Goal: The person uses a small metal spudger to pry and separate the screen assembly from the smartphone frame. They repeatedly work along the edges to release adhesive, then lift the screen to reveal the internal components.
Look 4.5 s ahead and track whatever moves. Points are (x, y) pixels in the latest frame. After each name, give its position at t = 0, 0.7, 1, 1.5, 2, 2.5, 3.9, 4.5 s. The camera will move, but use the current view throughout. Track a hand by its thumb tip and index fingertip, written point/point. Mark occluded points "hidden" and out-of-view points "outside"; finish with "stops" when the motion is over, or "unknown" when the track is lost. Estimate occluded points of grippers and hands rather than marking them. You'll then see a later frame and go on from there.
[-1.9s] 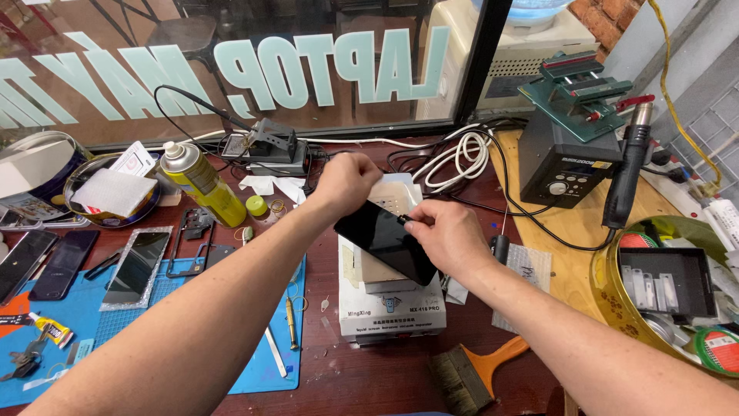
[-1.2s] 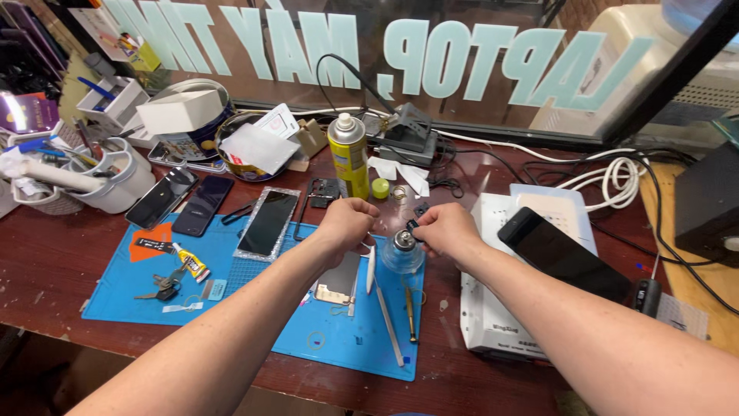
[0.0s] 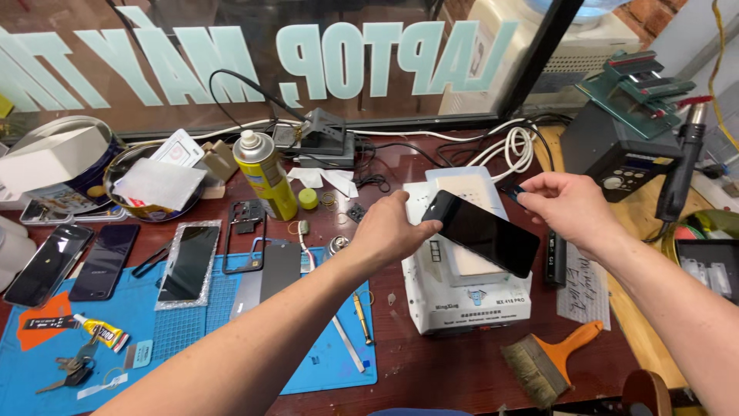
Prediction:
black smartphone: (480, 233) (518, 231) (521, 232) (523, 232) (524, 232) (523, 232) (502, 230) (502, 226)
small metal pry blade: (515, 192) (530, 222) (527, 223) (528, 223) (530, 223) (522, 219) (491, 208) (489, 202)
left hand: (436, 228)/(403, 198) (486, 240)/(439, 200) (486, 240)/(439, 201) (488, 240)/(441, 201) (489, 241)/(441, 203) (490, 242)/(442, 202) (468, 248)/(430, 201) (473, 248)/(438, 202)
right hand: (518, 198)/(516, 196) (538, 224)/(533, 224) (536, 226)/(531, 226) (535, 226)/(530, 227) (538, 228)/(536, 227) (530, 224)/(527, 219) (498, 215)/(500, 207) (494, 205)/(497, 202)

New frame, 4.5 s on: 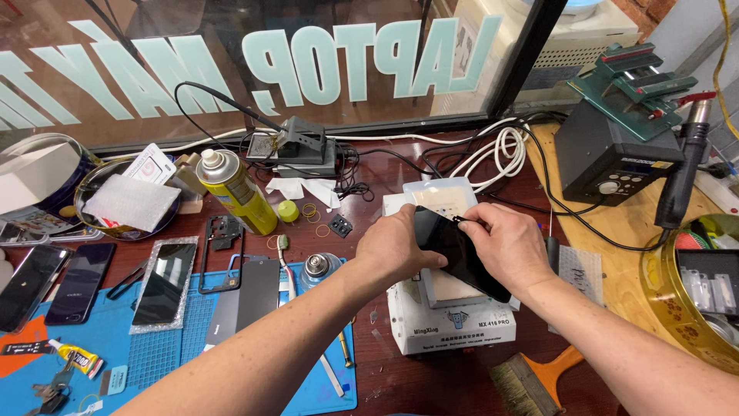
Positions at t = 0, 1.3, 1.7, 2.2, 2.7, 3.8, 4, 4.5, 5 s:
small metal pry blade: (458, 220) (426, 205) (429, 202) (427, 200) (432, 195) (483, 225) (487, 225) (487, 235) (468, 247)
left hand: (441, 267)/(409, 219) (442, 265)/(411, 225) (440, 267)/(410, 225) (440, 266)/(410, 222) (441, 268)/(413, 223) (406, 228)/(406, 235) (404, 232)/(405, 236) (409, 187)/(409, 193) (448, 192)/(443, 196)
right hand: (462, 223)/(466, 219) (431, 209)/(435, 206) (430, 206)/(437, 203) (429, 205)/(436, 205) (435, 198)/(441, 201) (489, 235)/(490, 232) (492, 232)/(494, 230) (487, 246)/(482, 244) (467, 257)/(459, 257)

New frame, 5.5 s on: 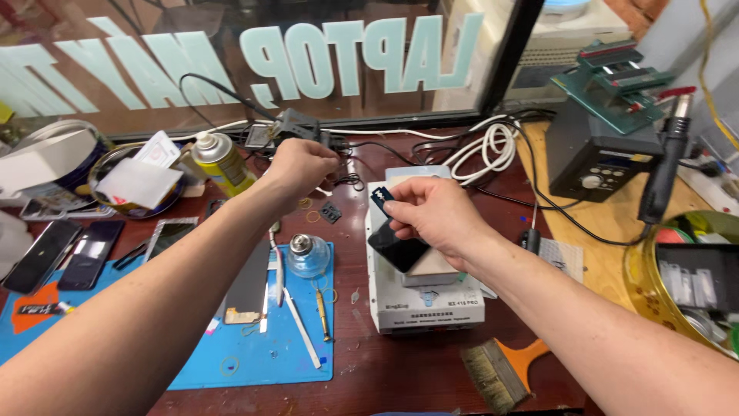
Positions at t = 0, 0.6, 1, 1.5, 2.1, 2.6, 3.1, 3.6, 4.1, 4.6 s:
black smartphone: (402, 243) (402, 243) (402, 243) (402, 243) (439, 205) (451, 197) (450, 199) stops
small metal pry blade: (382, 199) (297, 227) (295, 227) (461, 159) (466, 179) (471, 179) (469, 183) (469, 184) (462, 180) (456, 176)
left hand: (333, 164)/(336, 163) (263, 240)/(269, 233) (264, 232)/(271, 231) (362, 221)/(360, 207) (459, 229)/(422, 197) stops
right hand: (386, 205)/(383, 204) (305, 233)/(310, 234) (302, 231)/(305, 232) (461, 165)/(464, 162) (474, 182)/(471, 179) (479, 184)/(474, 180) (477, 188)/(472, 184) (479, 188)/(478, 182) (472, 183)/(469, 176) (464, 181)/(463, 176)

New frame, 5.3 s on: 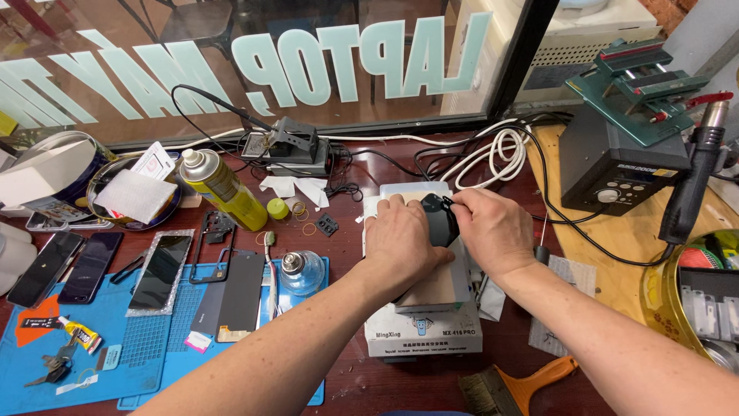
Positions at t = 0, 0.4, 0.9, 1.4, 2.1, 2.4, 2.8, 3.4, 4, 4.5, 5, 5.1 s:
small metal pry blade: (447, 201) (452, 196) (437, 195) (436, 195) (437, 193) (462, 184) (465, 206) (466, 205) (468, 205) (462, 205) (479, 184) (493, 184)
right hand: (455, 206)/(455, 202) (456, 202)/(462, 196) (445, 199)/(445, 195) (447, 202)/(448, 195) (444, 200)/(445, 192) (463, 192)/(466, 187) (474, 214)/(476, 208) (474, 213)/(477, 206) (476, 213)/(479, 208) (468, 212)/(469, 203) (486, 191)/(490, 186) (495, 190)/(498, 184)

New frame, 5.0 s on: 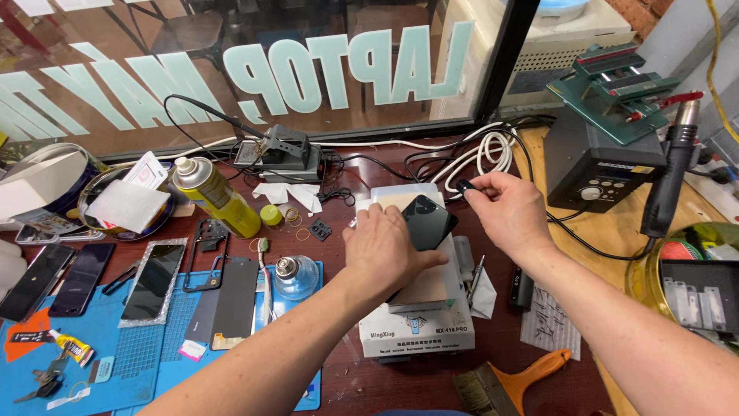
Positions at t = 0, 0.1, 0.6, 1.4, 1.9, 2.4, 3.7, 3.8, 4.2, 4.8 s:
black smartphone: (420, 231) (422, 231) (411, 248) (402, 236) (402, 236) (402, 236) (427, 262) (427, 262) (418, 255) (418, 256)
small metal pry blade: (464, 186) (477, 186) (387, 173) (288, 246) (283, 252) (388, 161) (465, 220) (460, 224) stops
left hand: (439, 267)/(393, 225) (439, 267)/(394, 228) (389, 243)/(362, 234) (220, 283)/(226, 278) (229, 272)/(232, 271) (358, 251)/(344, 240) (400, 294)/(416, 240) (409, 294)/(410, 233) (406, 277)/(366, 228) (408, 282)/(367, 227)
right hand: (471, 193)/(474, 188) (479, 191)/(481, 186) (395, 180)/(394, 175) (297, 245)/(296, 240) (289, 256)/(294, 256) (390, 161)/(393, 163) (472, 227)/(467, 219) (470, 229)/(464, 223) stops

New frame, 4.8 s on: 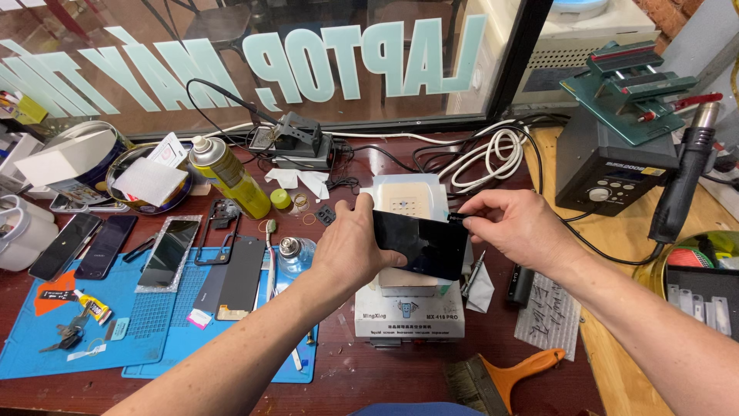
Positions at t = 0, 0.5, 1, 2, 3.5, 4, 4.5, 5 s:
small metal pry blade: (456, 218) (455, 217) (453, 217) (447, 220) (435, 219) (438, 222) (437, 220) hidden
right hand: (468, 223)/(460, 216) (467, 223)/(461, 216) (463, 224)/(458, 216) (460, 224)/(455, 216) (444, 225)/(443, 219) (446, 228)/(443, 223) (448, 228)/(446, 223) (449, 231)/(449, 225)

